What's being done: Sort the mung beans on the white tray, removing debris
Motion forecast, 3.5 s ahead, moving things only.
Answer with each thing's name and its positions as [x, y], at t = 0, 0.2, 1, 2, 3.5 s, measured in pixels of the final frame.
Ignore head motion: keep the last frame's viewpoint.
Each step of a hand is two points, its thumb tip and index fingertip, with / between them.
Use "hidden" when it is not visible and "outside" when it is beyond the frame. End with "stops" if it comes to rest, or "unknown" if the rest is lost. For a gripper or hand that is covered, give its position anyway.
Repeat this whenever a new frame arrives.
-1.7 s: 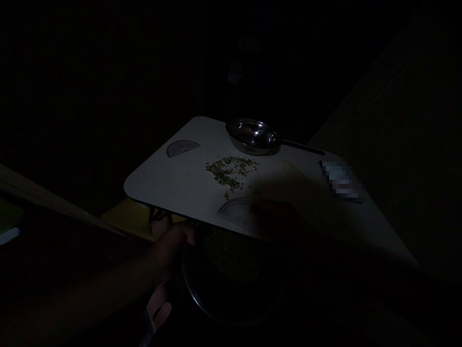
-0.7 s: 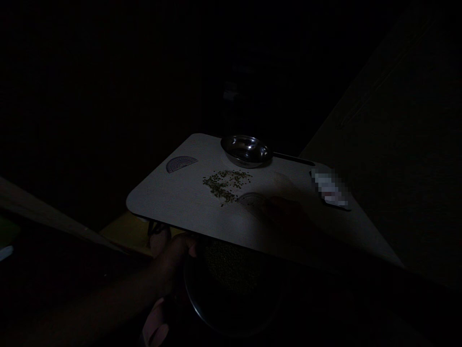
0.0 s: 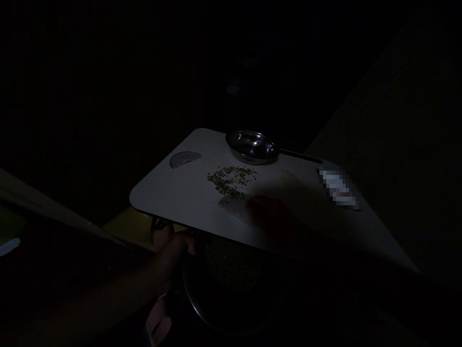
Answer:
clear plastic protractor: [237, 205] [244, 190] [256, 171] [250, 173] [237, 183]
right hand: [249, 207]/[250, 217] [253, 196]/[254, 204] [261, 172]/[261, 175] [258, 169]/[254, 165] [249, 188]/[246, 186]

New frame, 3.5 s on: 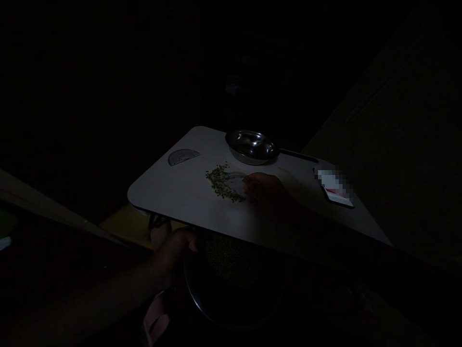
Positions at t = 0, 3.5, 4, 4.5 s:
clear plastic protractor: [235, 181] [240, 215] [237, 211] [236, 204]
right hand: [247, 185]/[244, 184] [253, 218]/[255, 225] [251, 212]/[254, 220] [249, 209]/[251, 218]

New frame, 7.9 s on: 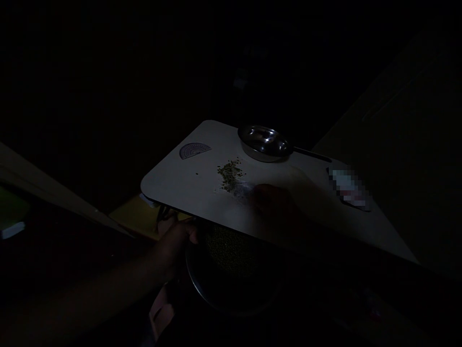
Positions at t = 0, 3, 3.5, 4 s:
clear plastic protractor: [243, 191] [267, 193] [291, 185] [286, 179]
right hand: [253, 197]/[254, 204] [285, 201]/[279, 203] [306, 195]/[298, 194] [299, 180]/[295, 187]

